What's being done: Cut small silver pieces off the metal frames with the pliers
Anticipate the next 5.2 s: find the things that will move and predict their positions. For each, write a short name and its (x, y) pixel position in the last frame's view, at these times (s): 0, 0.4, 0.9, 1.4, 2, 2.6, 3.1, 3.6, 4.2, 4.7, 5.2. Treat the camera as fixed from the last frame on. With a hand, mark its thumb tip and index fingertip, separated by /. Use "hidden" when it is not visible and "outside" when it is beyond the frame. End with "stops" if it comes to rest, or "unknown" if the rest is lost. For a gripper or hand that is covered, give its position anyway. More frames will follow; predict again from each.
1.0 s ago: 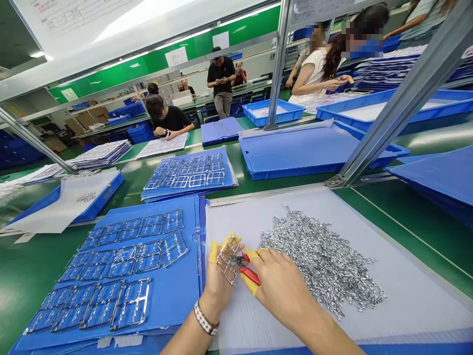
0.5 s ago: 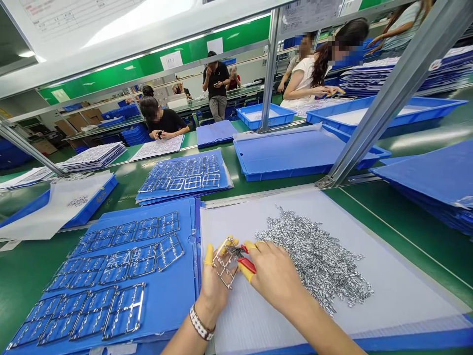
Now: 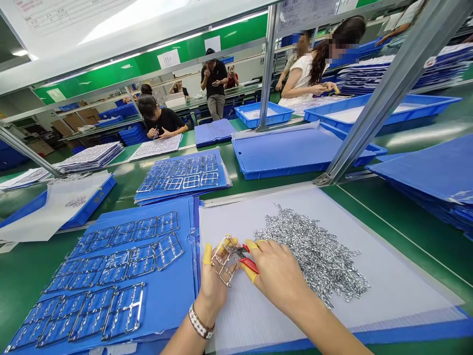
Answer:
red-handled cutting pliers: (247, 259) (248, 267) (244, 266) (240, 279) (245, 279) (242, 271) (237, 275) (235, 269) (235, 270) (241, 258) (239, 257)
silver metal frame: (226, 260) (224, 260) (222, 260) (221, 258) (220, 257) (231, 241) (223, 259) stops
left hand: (210, 242)/(229, 238) (206, 241)/(228, 237) (204, 242)/(226, 237) (202, 242)/(222, 235) (202, 244)/(222, 236) (208, 245)/(214, 230) (205, 239)/(222, 230) (207, 241)/(222, 232) (208, 242)/(223, 233) (209, 241)/(227, 235) (210, 242)/(228, 236)
right hand: (250, 260)/(249, 246) (250, 266)/(252, 257) (251, 266)/(252, 261) (242, 279)/(239, 261) (248, 279)/(245, 269) (247, 271)/(235, 261) (236, 277)/(232, 257) (235, 270)/(235, 248) (236, 270)/(235, 253) (243, 259)/(246, 250) (242, 257)/(244, 250)

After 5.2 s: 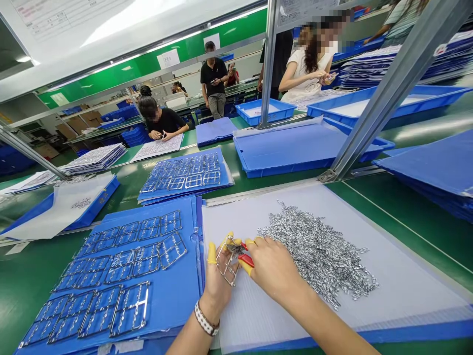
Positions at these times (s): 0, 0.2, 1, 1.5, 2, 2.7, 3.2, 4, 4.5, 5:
red-handled cutting pliers: (243, 255) (246, 256) (247, 264) (245, 277) (257, 273) (267, 278) (281, 283) (254, 274) (246, 267) (246, 268)
silver metal frame: (228, 260) (229, 261) (226, 260) (226, 259) (231, 262) (186, 292) (176, 293) stops
silver metal frame: (172, 249) (172, 249) (172, 249) (172, 249) (172, 249) (172, 249) (174, 247) (239, 261) (238, 266) (238, 268)
left hand: (213, 240)/(231, 234) (213, 240)/(232, 235) (207, 241)/(228, 236) (206, 241)/(226, 235) (211, 240)/(232, 235) (197, 300)/(191, 262) (182, 253)/(176, 227) (218, 235)/(240, 232) (219, 236)/(243, 237) (221, 237)/(244, 238)
right hand: (246, 255)/(248, 249) (248, 256)/(251, 249) (255, 264)/(257, 262) (245, 277)/(245, 266) (261, 272)/(260, 266) (263, 283)/(260, 264) (275, 283)/(271, 265) (258, 272)/(250, 253) (252, 267)/(245, 252) (250, 271)/(251, 262)

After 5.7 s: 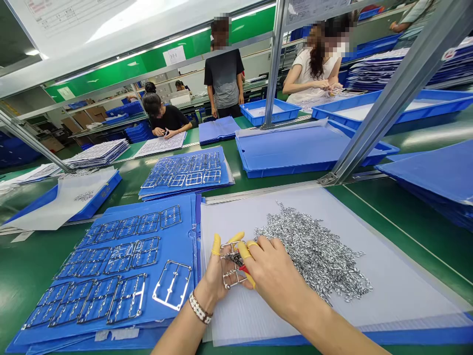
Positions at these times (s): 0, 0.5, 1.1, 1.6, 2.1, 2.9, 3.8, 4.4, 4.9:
red-handled cutting pliers: (241, 263) (241, 265) (248, 271) (241, 280) (246, 278) (247, 275) (248, 261) (261, 262) (245, 261)
left hand: (218, 234)/(243, 236) (219, 234)/(242, 237) (218, 234)/(242, 236) (218, 233)/(242, 235) (216, 233)/(240, 235) (215, 233)/(240, 237) (218, 236)/(246, 246) (222, 240)/(244, 240) unknown
right hand: (246, 269)/(246, 257) (246, 270)/(247, 260) (252, 268)/(247, 256) (250, 276)/(245, 269) (256, 272)/(249, 258) (262, 275)/(257, 271) (260, 260)/(257, 259) (259, 261)/(255, 252) (250, 255)/(240, 246)

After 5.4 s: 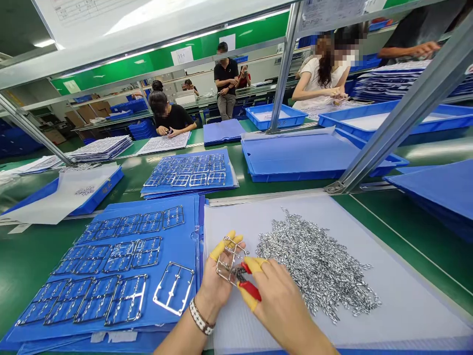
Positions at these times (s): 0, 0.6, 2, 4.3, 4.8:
red-handled cutting pliers: (246, 281) (243, 276) (251, 283) hidden (258, 282)
silver metal frame: (231, 260) (231, 261) (230, 262) (173, 277) (173, 277)
silver metal frame: (174, 217) (174, 217) (174, 217) (173, 217) (225, 261)
left hand: (225, 242)/(233, 233) (228, 244)/(236, 236) (224, 242)/(232, 235) (186, 221)/(183, 203) (212, 241)/(230, 231)
right hand: (248, 281)/(242, 264) (248, 275)/(246, 268) (254, 283)/(253, 273) unknown

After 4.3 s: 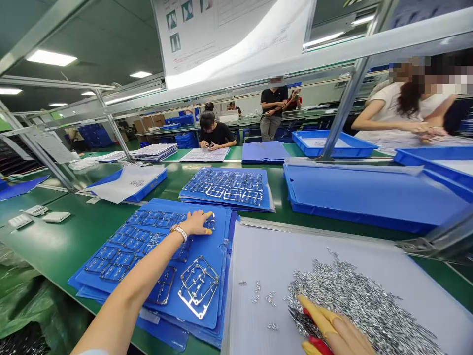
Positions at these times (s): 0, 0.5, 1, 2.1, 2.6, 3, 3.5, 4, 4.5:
red-handled cutting pliers: hidden (290, 317) (276, 310) (279, 293) (275, 290) (293, 304) (284, 298) (288, 320) (280, 314)
silver metal frame: (206, 222) (255, 280) (264, 285) (266, 288) (265, 289) (266, 290) (265, 288) stops
left hand: (218, 230)/(217, 212) (244, 256)/(264, 252) (256, 261)/(270, 259) (259, 263)/(275, 265) (260, 266)/(275, 266) (258, 263)/(280, 274) (256, 263)/(279, 277) (256, 262)/(281, 277) (256, 261)/(283, 276)

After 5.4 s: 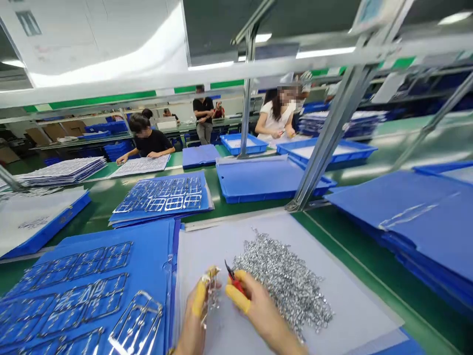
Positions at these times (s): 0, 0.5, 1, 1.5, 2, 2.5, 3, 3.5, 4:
red-handled cutting pliers: (235, 281) (230, 265) (240, 270) (211, 329) (217, 298) (218, 299) (217, 299) (222, 285) (232, 294)
left hand: (207, 280)/(217, 268) (230, 305)/(221, 269) unknown
right hand: (228, 286)/(229, 285) (221, 277)/(226, 274) (228, 274)/(230, 266) (214, 319)/(206, 298) (215, 301)/(217, 283) (216, 301)/(217, 278) (221, 298)/(218, 281) (224, 285)/(226, 278) (233, 294)/(236, 287)

